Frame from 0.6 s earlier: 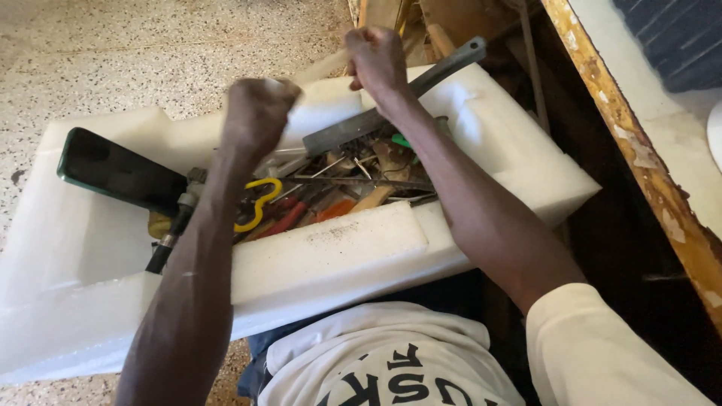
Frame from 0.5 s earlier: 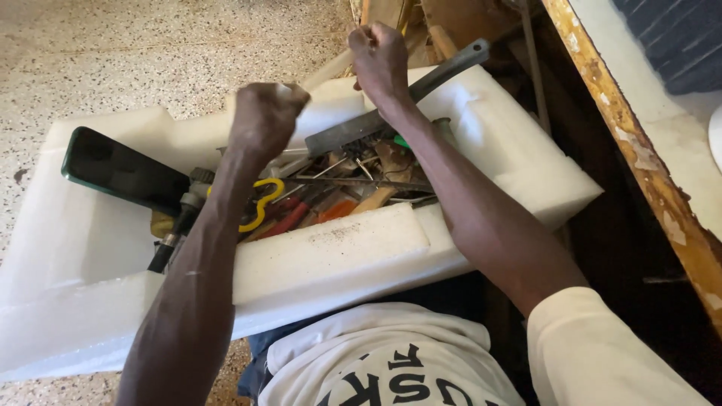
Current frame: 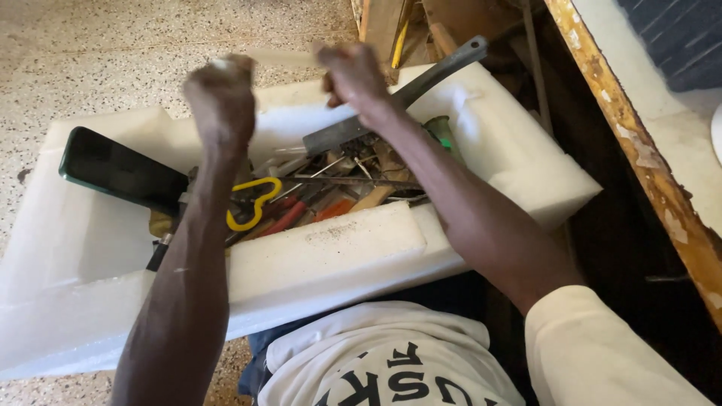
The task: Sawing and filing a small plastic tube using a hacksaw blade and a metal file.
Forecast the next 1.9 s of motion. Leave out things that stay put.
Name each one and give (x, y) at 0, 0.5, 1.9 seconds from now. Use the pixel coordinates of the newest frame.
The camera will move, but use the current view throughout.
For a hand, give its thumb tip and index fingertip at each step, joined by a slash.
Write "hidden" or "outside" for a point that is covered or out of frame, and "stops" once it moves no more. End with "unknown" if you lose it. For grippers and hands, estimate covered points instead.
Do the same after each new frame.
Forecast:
small translucent plastic tube: (282, 58) (293, 56) (276, 91)
left hand: (240, 63)/(252, 89) (274, 81)/(262, 103) (246, 53)/(259, 70)
right hand: (315, 54)/(315, 68) (315, 28)/(320, 30) (277, 108)/(269, 120)

